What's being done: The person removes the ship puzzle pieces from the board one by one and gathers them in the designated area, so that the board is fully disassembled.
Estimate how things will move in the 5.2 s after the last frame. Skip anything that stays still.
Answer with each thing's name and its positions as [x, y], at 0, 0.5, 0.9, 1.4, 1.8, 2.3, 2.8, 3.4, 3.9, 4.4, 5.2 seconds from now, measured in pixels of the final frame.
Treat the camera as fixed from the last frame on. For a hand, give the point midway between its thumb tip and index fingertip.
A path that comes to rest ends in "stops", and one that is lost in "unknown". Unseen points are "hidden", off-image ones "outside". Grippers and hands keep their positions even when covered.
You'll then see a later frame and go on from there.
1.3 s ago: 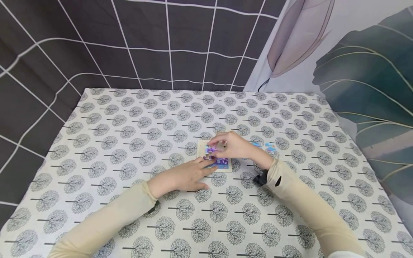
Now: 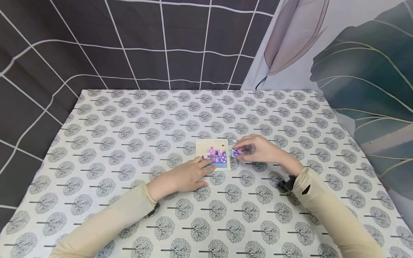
purple and light blue puzzle piece: [237, 153] [243, 156] [243, 159] stops
left hand: [216, 176] [215, 176] [216, 175] [216, 175] [215, 175] [217, 175] [222, 172] stops
right hand: [239, 155] [245, 157] [245, 161] [244, 162] [243, 163] [244, 162] [236, 153] [222, 150] [214, 151] stops

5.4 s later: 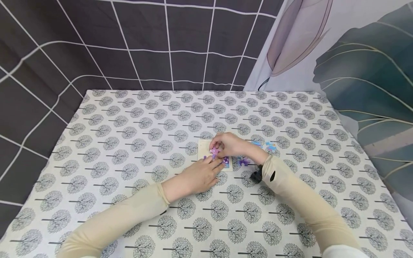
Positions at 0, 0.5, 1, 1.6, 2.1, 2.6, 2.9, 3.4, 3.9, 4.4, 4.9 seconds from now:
pink puzzle piece: [215, 152] [214, 152] [214, 152] [214, 151] [221, 151] [231, 152] [238, 153] [250, 156] [257, 156] [261, 159] [260, 160]
left hand: [225, 173] [225, 174] [224, 176] [220, 179] unknown
right hand: [216, 154] [216, 155] [215, 154] [216, 153] [223, 153] [235, 153] [242, 155] [255, 158] [261, 159] stops

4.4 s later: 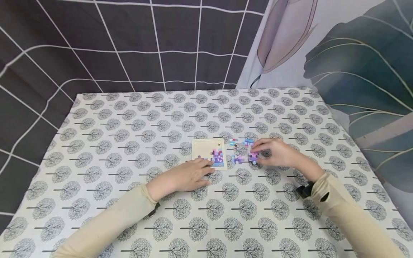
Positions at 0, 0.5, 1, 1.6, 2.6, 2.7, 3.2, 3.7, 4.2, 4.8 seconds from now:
right hand: [258, 158] [257, 159] [257, 160] [257, 159] [247, 152] [245, 152] [233, 150] [225, 147] [220, 151] [217, 154]

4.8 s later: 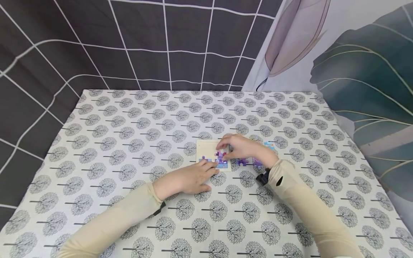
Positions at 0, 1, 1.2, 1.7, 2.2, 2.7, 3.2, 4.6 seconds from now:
dark purple and magenta puzzle piece: [221, 154] [221, 153] [221, 154] [222, 153] [223, 154] [223, 154] [223, 152] [248, 154]
right hand: [222, 155] [223, 156] [223, 156] [223, 155] [224, 156] [224, 156] [225, 154] [252, 157]

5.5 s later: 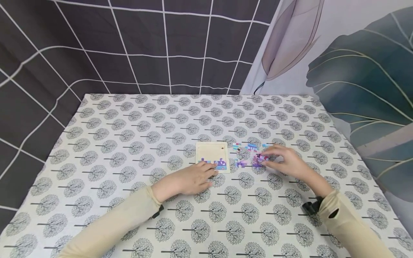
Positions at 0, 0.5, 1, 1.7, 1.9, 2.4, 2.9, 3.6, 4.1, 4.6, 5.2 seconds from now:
dark purple and magenta puzzle piece: [261, 158] [269, 159] [274, 164] [275, 164] [275, 164] [274, 165] [274, 164] hidden hidden hidden [272, 164]
right hand: [266, 160] [275, 162] [277, 166] [279, 166] [278, 166] [277, 167] [277, 168] [257, 160] [238, 157] [223, 154] [205, 157]

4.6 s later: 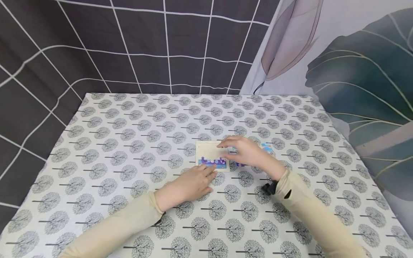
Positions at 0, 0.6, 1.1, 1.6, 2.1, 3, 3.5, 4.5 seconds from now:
right hand: [223, 153] [205, 156] [204, 160] [203, 162] [204, 164] [205, 162] [205, 162] [207, 159]

